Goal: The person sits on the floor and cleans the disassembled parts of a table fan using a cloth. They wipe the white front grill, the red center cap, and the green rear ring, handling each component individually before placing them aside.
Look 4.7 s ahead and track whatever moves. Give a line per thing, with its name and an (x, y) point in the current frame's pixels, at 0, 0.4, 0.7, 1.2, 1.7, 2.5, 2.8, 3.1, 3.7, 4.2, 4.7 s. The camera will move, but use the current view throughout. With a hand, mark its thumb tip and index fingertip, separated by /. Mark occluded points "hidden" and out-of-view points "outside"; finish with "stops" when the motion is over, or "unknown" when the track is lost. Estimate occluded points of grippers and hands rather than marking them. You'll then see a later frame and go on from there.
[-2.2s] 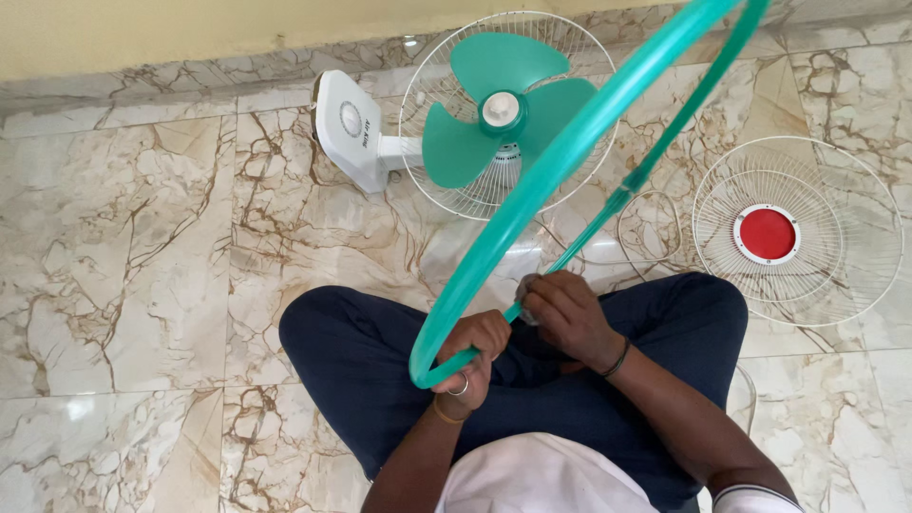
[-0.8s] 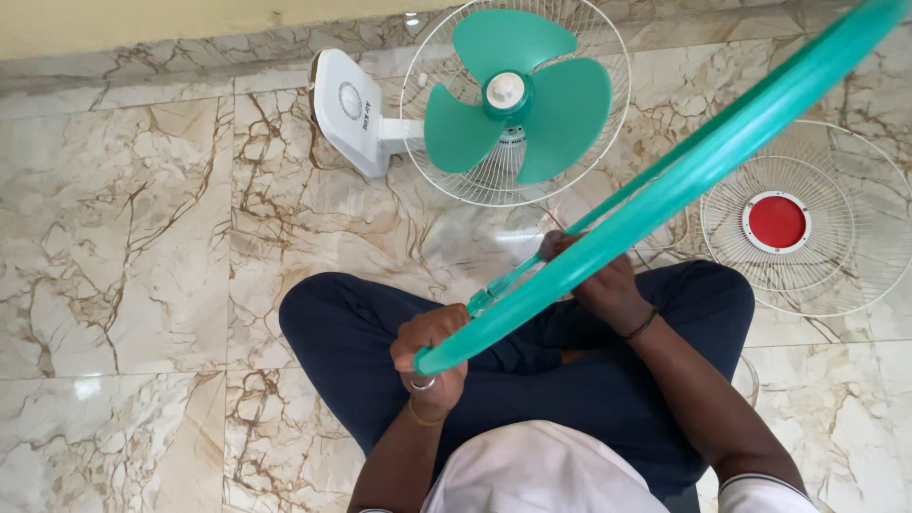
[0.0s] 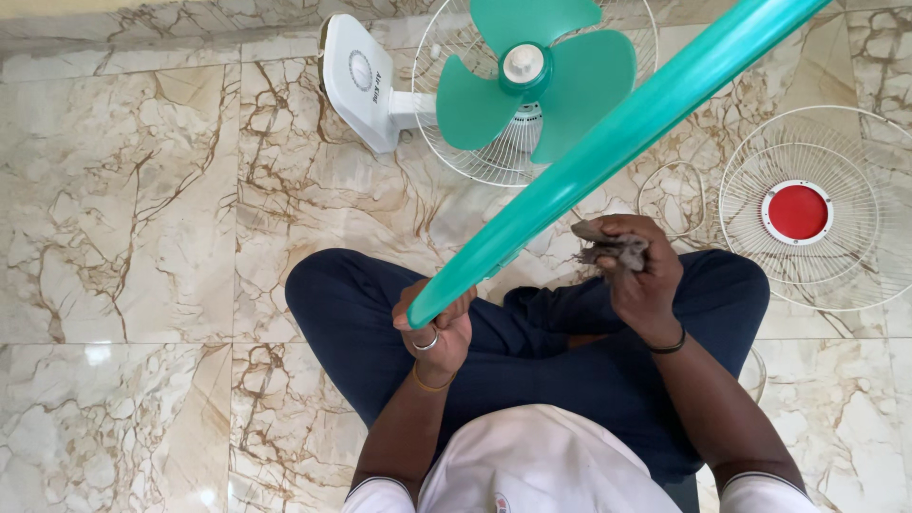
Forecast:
green plastic fan ring: (613, 145) (591, 125) (511, 133) (514, 139) (529, 132) (573, 128) (589, 122) (591, 117) (609, 111) (516, 147) (596, 164)
small grey cloth: (610, 247) (526, 267) (535, 266) (523, 307) (555, 258) (566, 238) (567, 245) (567, 242) (563, 237) (518, 288) (561, 248)
left hand: (395, 324)/(439, 326) (379, 332)/(432, 337) (372, 314)/(436, 330) (440, 341)/(475, 343) (402, 352)/(440, 357) (414, 362)/(438, 357) (413, 361)/(437, 357) (410, 362)/(437, 356) (469, 339)/(465, 306) (436, 324)/(464, 333) (440, 344)/(456, 349)
right hand: (598, 253)/(610, 227) (530, 276)/(522, 264) (535, 270)/(531, 260) (521, 310)/(523, 297) (549, 260)/(553, 251) (563, 240)/(559, 228) (564, 242)/(564, 233) (566, 242)/(564, 232) (561, 243)/(563, 235) (517, 289)/(518, 277) (559, 250)/(558, 239)

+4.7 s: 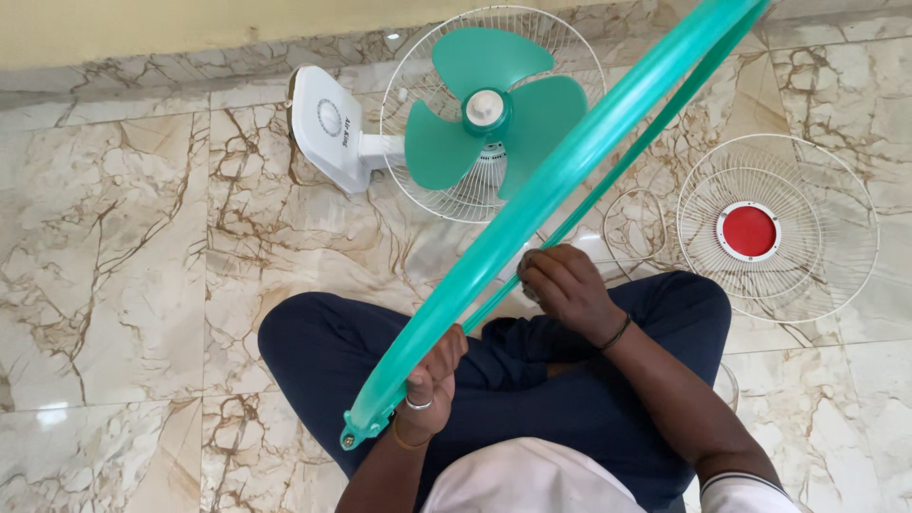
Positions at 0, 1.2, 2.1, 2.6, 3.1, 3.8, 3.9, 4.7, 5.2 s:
green plastic fan ring: (549, 200) (475, 191) (474, 191) (415, 178) (499, 186) (554, 224) (560, 224) (547, 142) (525, 142)
small grey cloth: (529, 276) (496, 309) (506, 286) (496, 304) (535, 259) hidden hidden (500, 306) (530, 265)
left hand: (413, 378)/(432, 383) (403, 371)/(425, 384) (391, 368)/(413, 384) (429, 353)/(447, 363) (383, 368)/(411, 382) (390, 401)/(405, 398) (403, 395)/(411, 391) (428, 321)/(445, 344) (401, 320)/(406, 334)
right hand: (527, 278)/(524, 269) (491, 308)/(491, 303) (504, 283)/(501, 277) (495, 300)/(494, 287) (531, 253)/(529, 249) (545, 236)/(546, 231) (545, 236)/(545, 231) (491, 287)/(498, 288) (523, 251)/(523, 253)

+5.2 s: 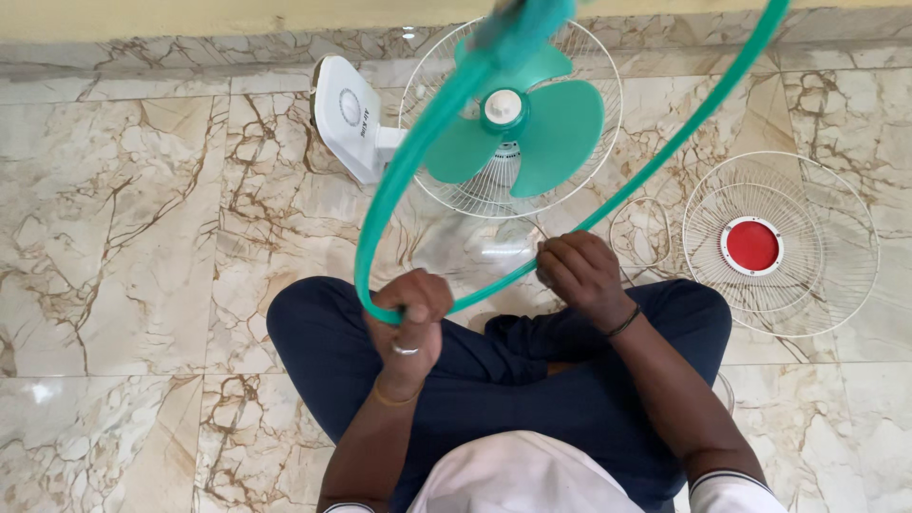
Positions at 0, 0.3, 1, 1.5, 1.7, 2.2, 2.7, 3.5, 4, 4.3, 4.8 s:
green plastic fan ring: (556, 143) (510, 157) (495, 164) (548, 141) (564, 141) (575, 143) (560, 150) (591, 147) (593, 151) (537, 164) (576, 148)
small grey cloth: (544, 266) (528, 285) (562, 251) (532, 275) (526, 290) (565, 257) (542, 266) (529, 308) (529, 284) (563, 254) (551, 283)
left hand: (421, 307)/(421, 322) (484, 331)/(480, 341) (395, 377)/(408, 383) (467, 320)/(497, 315) (463, 322)/(485, 328) (408, 320)/(437, 309) (453, 333)/(471, 344) (448, 345)/(472, 353) (418, 341)/(443, 349) (373, 359)/(411, 375) (485, 335)/(488, 296)
right hand: (538, 252)/(538, 254) (521, 280)/(523, 274) (559, 245)/(558, 239) (528, 267)/(528, 259) (519, 270)/(524, 271) (562, 242)/(561, 240) (538, 254)/(542, 252) (519, 295)/(523, 287) (529, 280)/(525, 270) (556, 234)/(556, 232) (537, 257)/(545, 254)

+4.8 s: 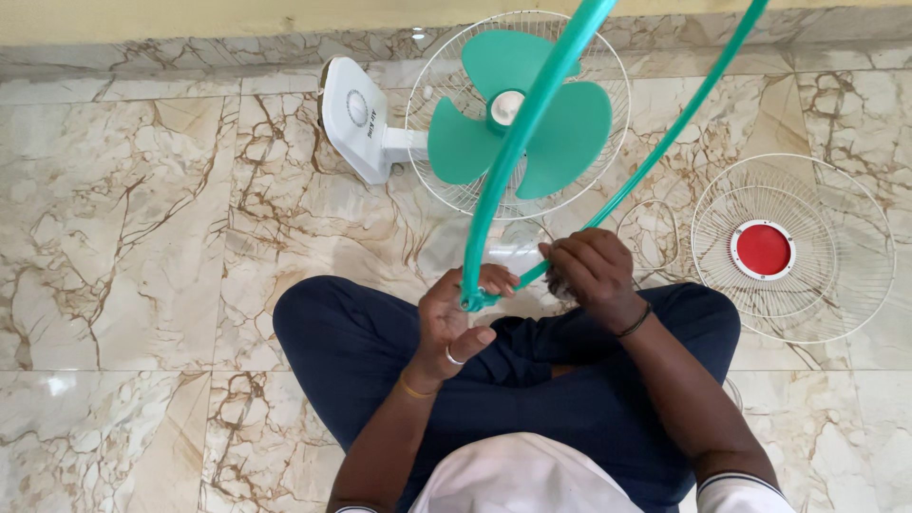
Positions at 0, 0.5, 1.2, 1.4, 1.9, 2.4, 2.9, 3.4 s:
green plastic fan ring: (584, 143) (545, 158) (588, 146) (600, 147) (620, 114) (553, 122) (611, 124) (595, 198)
small grey cloth: (557, 279) (557, 282) (545, 302) (541, 300) (563, 275) (559, 285) (566, 283) (587, 278)
left hand: (489, 331)/(493, 292) (420, 348)/(426, 360) (475, 335)/(515, 324) (445, 315)/(477, 335) (434, 324)/(475, 307) (448, 317)/(469, 331) (467, 316)/(503, 312) (416, 371)/(438, 386)
right hand: (543, 253)/(551, 250) (547, 261)/(542, 251) (521, 274)/(533, 272) (520, 266)/(538, 272) (549, 242)/(557, 245) (543, 251)/(556, 260) (546, 248)/(564, 261) (574, 238)/(582, 247)

